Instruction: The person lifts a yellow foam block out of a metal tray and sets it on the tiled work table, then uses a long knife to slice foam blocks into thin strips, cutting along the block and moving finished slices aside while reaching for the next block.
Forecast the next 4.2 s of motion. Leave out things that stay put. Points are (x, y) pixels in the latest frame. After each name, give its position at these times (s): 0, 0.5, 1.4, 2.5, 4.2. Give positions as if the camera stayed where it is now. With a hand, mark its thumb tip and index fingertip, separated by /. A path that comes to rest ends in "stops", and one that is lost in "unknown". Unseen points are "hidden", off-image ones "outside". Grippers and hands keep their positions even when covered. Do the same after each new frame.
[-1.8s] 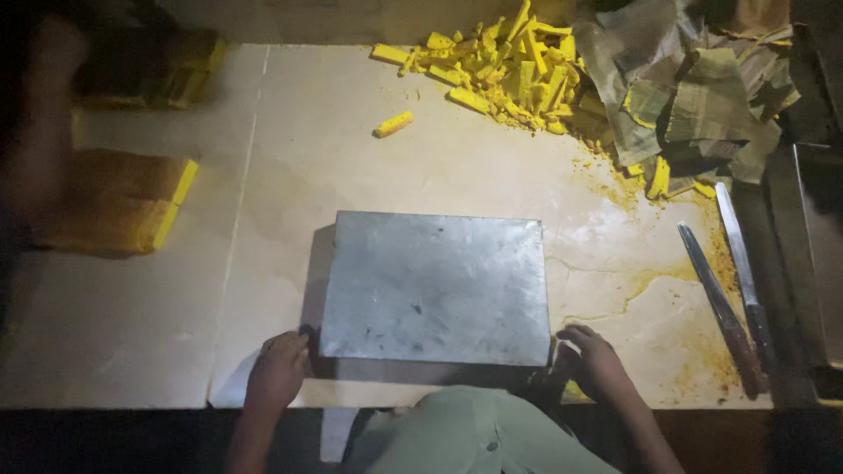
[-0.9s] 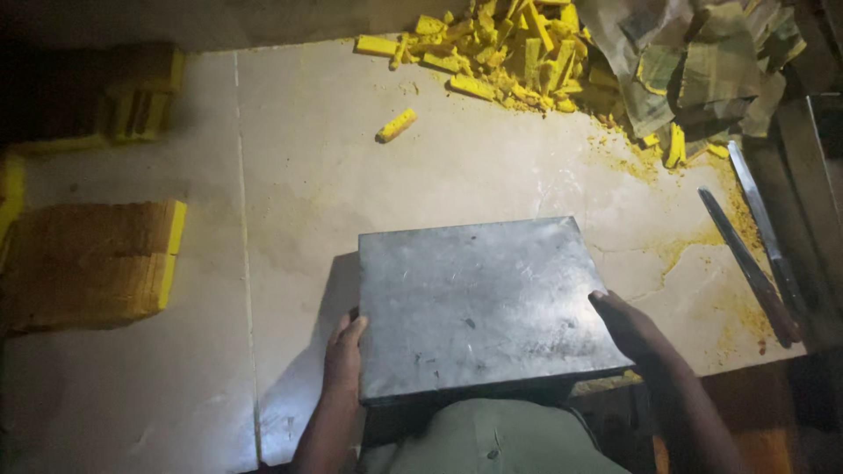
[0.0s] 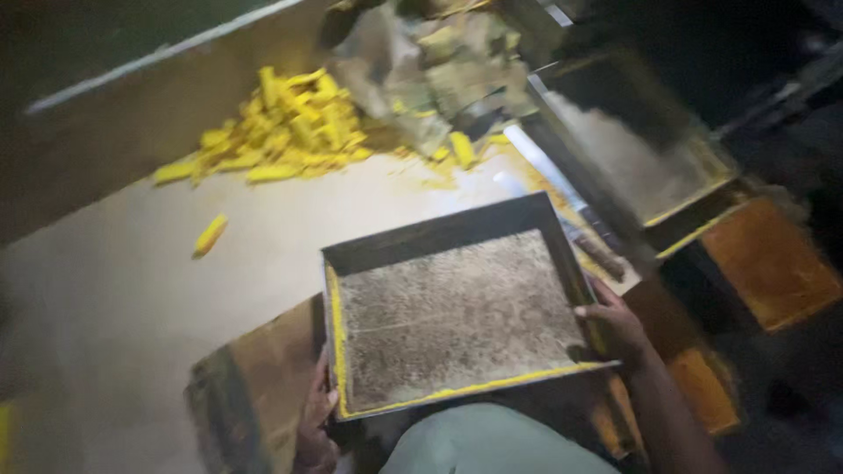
rectangular metal tray: (454, 309) (659, 164) (678, 158) hidden hidden
large yellow slab with browned top: (261, 392) (261, 392) (261, 392) (261, 392) (314, 370)
newspaper liner sheet: (257, 388) (257, 388) (257, 388) (348, 376) hidden
left hand: (329, 397)/(331, 352) (511, 298)/(503, 268) (421, 371)/(417, 357) (210, 367)/(204, 367) (359, 420)/(344, 402)
right hand: (578, 311)/(570, 273) (708, 241)/(738, 221) (577, 119)/(585, 121) (458, 310)/(463, 271) unknown

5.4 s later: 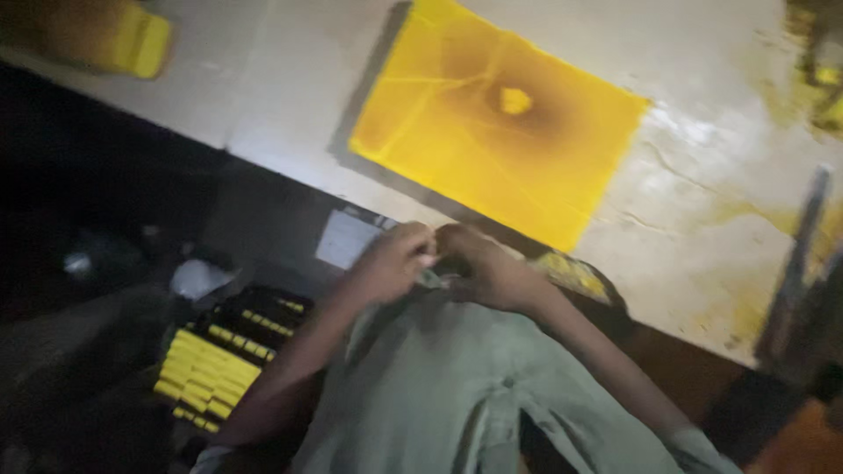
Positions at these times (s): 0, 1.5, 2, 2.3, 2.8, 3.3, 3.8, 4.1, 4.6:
large yellow slab with browned top: (498, 121) (498, 121) (498, 121) (498, 121) (528, 28) (509, 124) stops
long knife with brown handle: (794, 270) (794, 270) (794, 270) (794, 270) (794, 270) (794, 270) (774, 282) (636, 188) (533, 96)
left hand: (418, 262)/(419, 251) (373, 32)/outside (627, 297)/(649, 271) (436, 117)/(436, 90) outside (430, 95)/(425, 39) (387, 141)/(370, 92) (410, 144)/(402, 82) (406, 177)/(406, 99)
right hand: (460, 283)/(451, 248) (568, 235)/(563, 229) (552, 287)/(548, 277) (673, 171)/(661, 165) (611, 41)/(641, 25) (693, 183)/(732, 163) (728, 289)/(759, 286) (591, 222)/(584, 231) (508, 134)/(517, 137)

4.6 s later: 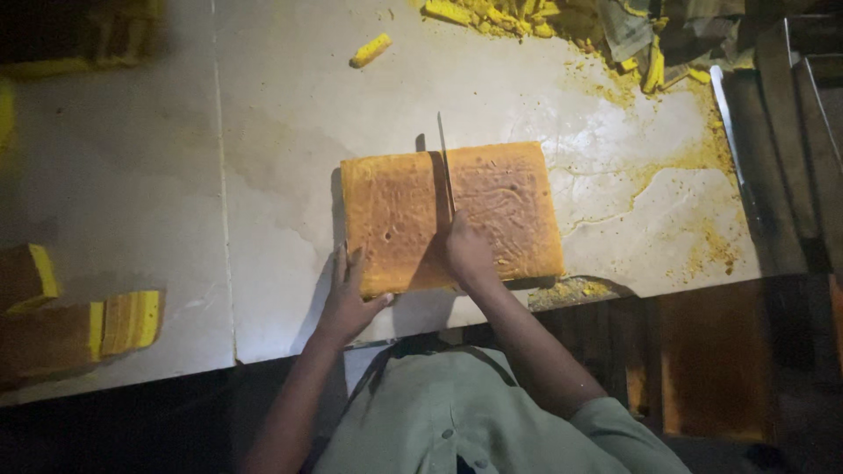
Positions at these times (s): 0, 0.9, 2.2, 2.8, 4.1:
long knife with brown handle: (449, 191) (448, 168) (400, 174) (395, 172) (502, 170)
left hand: (393, 301)/(360, 245) (444, 286)/(435, 234) (395, 303)/(375, 252) (395, 300)/(381, 249) (392, 308)/(373, 254)
right hand: (448, 225)/(456, 222) (435, 225)/(446, 206) (395, 233)/(415, 220) (385, 235)/(396, 215) (506, 224)/(511, 219)

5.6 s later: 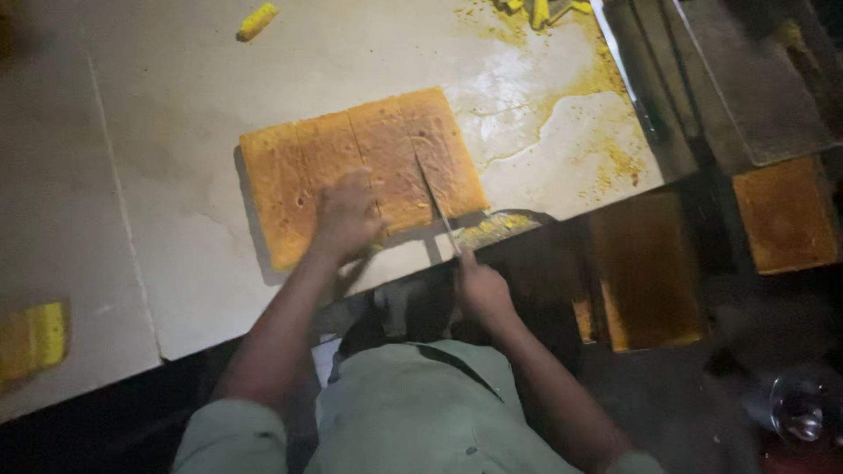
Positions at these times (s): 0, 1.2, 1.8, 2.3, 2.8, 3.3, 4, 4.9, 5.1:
long knife with brown handle: (444, 221) (415, 280) (271, 105) (460, 173) (501, 206) (431, 222) (386, 202) (470, 265) (474, 269)
narrow yellow block with browned top: hidden (461, 120) (461, 120) (461, 120) (441, 163) (328, 242) (320, 260) stops
left hand: (384, 222)/(373, 180) (273, 212)/(256, 190) (198, 251)/(164, 238) (336, 77)/(328, 53) (414, 147)/(398, 114) (351, 247)/(322, 212) (390, 232)/(376, 197) (389, 218)/(384, 194) (394, 264)/(400, 242)
right hand: (459, 273)/(464, 265) (477, 291)/(464, 265) (326, 108)/(322, 103) (451, 215)/(466, 212) (493, 218)/(499, 208) (443, 275)/(450, 262) (405, 266)/(416, 244) (473, 328)/(480, 312) (485, 332)/(492, 317)

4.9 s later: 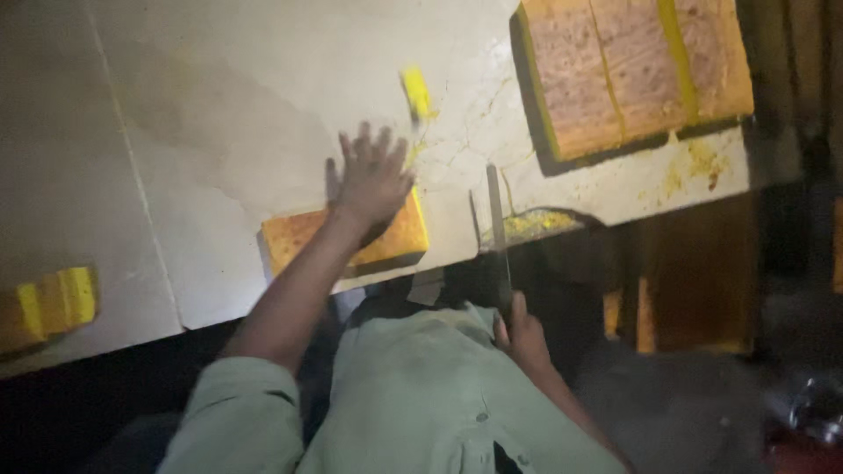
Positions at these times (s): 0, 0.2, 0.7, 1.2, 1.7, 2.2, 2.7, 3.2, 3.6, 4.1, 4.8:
long knife with brown handle: (501, 248) (505, 251) (400, 180) (350, 102) (384, 222) (408, 205) (388, 267) (521, 61) (456, 200) (424, 192) (430, 196)
narrow yellow block with browned top: (345, 237) (343, 238) (330, 178) (336, 179) (328, 175) (330, 172) (242, 53) (274, 107) (353, 233) stops
small yellow end trimming: (416, 93) hidden hidden hidden hidden hidden outside outside hidden hidden hidden
left hand: (416, 197)/(413, 168) (418, 245)/(427, 220) (341, 182)/(317, 137) (344, 239)/(336, 198) (355, 236)/(335, 191) (373, 247)/(377, 220) (279, 109)/(255, 66) (325, 130)/(297, 49) (396, 261)/(390, 190) (414, 212)/(405, 176) (416, 215)/(400, 177)
right hand: (495, 315)/(505, 299) (507, 318)/(517, 304) (417, 261)/(425, 224) (357, 173)/(367, 150) (405, 301)/(410, 278) (408, 284)/(418, 268) (447, 272)/(436, 244) (509, 146)/(518, 141) (478, 271)/(481, 257) (448, 276)/(457, 243) (452, 274)/(457, 241)

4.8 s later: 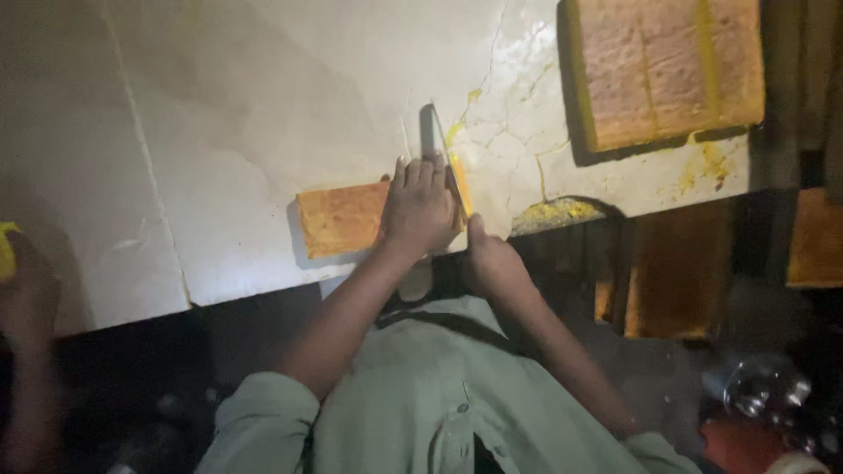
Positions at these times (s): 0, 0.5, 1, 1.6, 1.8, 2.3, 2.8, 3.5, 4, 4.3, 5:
long knife with brown handle: (453, 178) (460, 231) (467, 249) (457, 237) (449, 223) (459, 251) (428, 192) (441, 237) (407, 165) (431, 225) (418, 198)
left hand: (450, 196)/(435, 154) (447, 198)/(433, 156) (440, 197)/(425, 157) (435, 202)/(419, 157) (434, 199)/(419, 156) (428, 201)/(413, 159) (423, 197)/(406, 153) (418, 202)/(402, 159) (409, 195)/(395, 152) (412, 199)/(394, 158) (404, 198)/(386, 157)
right hand: (470, 258)/(477, 225) (479, 295)/(483, 279) (466, 326)/(482, 275) (468, 296)/(470, 265) (472, 297)/(476, 264) (461, 318)/(471, 288) (443, 277)/(452, 239) (452, 294)/(458, 269) (424, 256)/(437, 230) (457, 280)/(458, 288) (430, 272)/(438, 242)

